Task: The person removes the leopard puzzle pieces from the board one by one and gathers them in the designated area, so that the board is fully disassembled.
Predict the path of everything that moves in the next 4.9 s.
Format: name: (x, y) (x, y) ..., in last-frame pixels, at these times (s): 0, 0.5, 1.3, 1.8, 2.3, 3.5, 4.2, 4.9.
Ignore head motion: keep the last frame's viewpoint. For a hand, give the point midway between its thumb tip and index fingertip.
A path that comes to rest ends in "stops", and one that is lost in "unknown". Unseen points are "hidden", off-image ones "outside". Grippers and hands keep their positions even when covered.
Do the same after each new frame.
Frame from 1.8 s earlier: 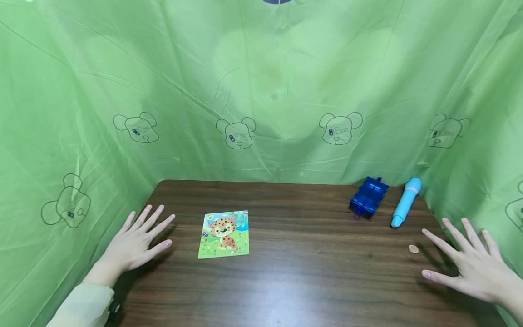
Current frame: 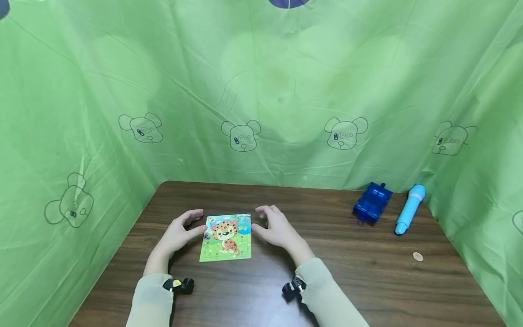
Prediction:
leopard puzzle board: (226, 237) (226, 237) (239, 233) stops
blue-green corner puzzle piece: (242, 223) (242, 223) (254, 220) stops
left hand: (202, 220) (212, 236) (228, 231) stops
right hand: (253, 219) (243, 226) (253, 223) stops

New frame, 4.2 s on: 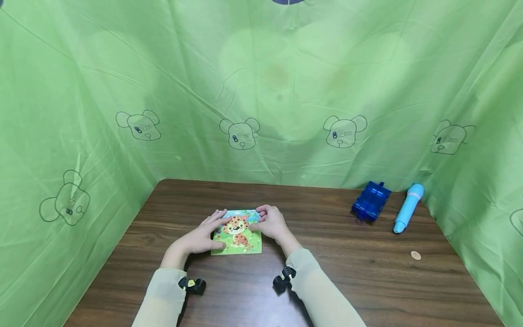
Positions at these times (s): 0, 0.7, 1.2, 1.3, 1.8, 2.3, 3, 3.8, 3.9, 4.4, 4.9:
blue-green corner puzzle piece: (253, 218) (253, 217) (254, 216) (254, 215) (268, 214) (313, 220) (351, 231) (352, 233) (352, 231) (353, 226) (352, 224)
right hand: (251, 222) (251, 221) (253, 216) (254, 215) (271, 214) (316, 218) (355, 228) (356, 235) (356, 234) (357, 230) (357, 227)

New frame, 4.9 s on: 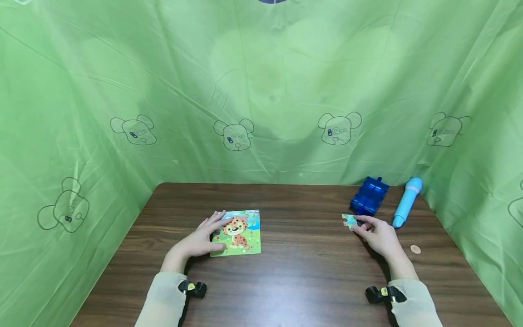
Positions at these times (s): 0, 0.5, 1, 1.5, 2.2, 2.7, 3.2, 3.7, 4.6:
right hand: (355, 224) (352, 227) (316, 225) (272, 217) (245, 220) (244, 223) (244, 224) (243, 223) (243, 217)

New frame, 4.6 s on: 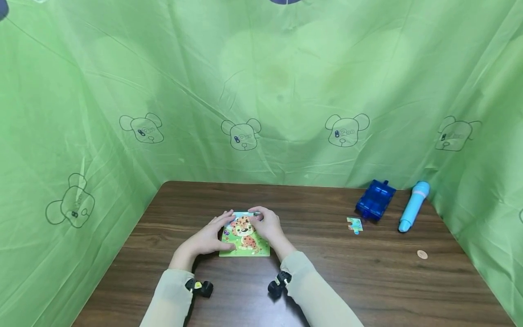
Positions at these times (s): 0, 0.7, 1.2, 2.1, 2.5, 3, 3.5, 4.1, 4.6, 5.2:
orange spotted puzzle piece: (247, 219) (262, 217) (301, 214) (328, 220) stops
right hand: (248, 217) (268, 215) (305, 212) (333, 218) (334, 219) (335, 221) (335, 219) (333, 214) (319, 213) (275, 221)

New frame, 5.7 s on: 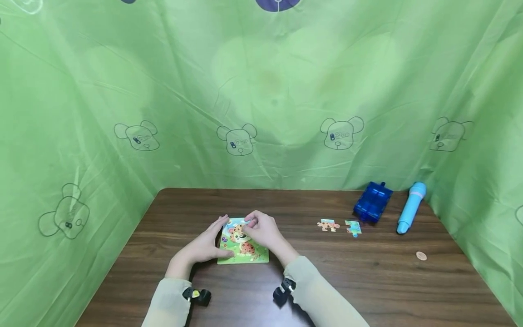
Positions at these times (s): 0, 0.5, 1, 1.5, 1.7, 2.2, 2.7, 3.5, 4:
blue-orange corner puzzle piece: (232, 226) (232, 226) (232, 226) (233, 225) (232, 225) (232, 225) (233, 225) (254, 221) (288, 221)
right hand: (243, 227) (236, 230) (236, 229) (235, 229) (235, 229) (234, 227) (233, 225) (254, 219) (289, 218)

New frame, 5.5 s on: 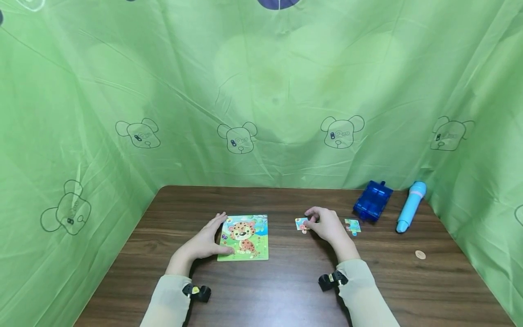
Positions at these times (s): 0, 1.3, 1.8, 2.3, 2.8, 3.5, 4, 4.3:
left hand: (228, 233) (229, 233) (234, 237) (236, 243) stops
right hand: (305, 220) (268, 228) (260, 234) stops

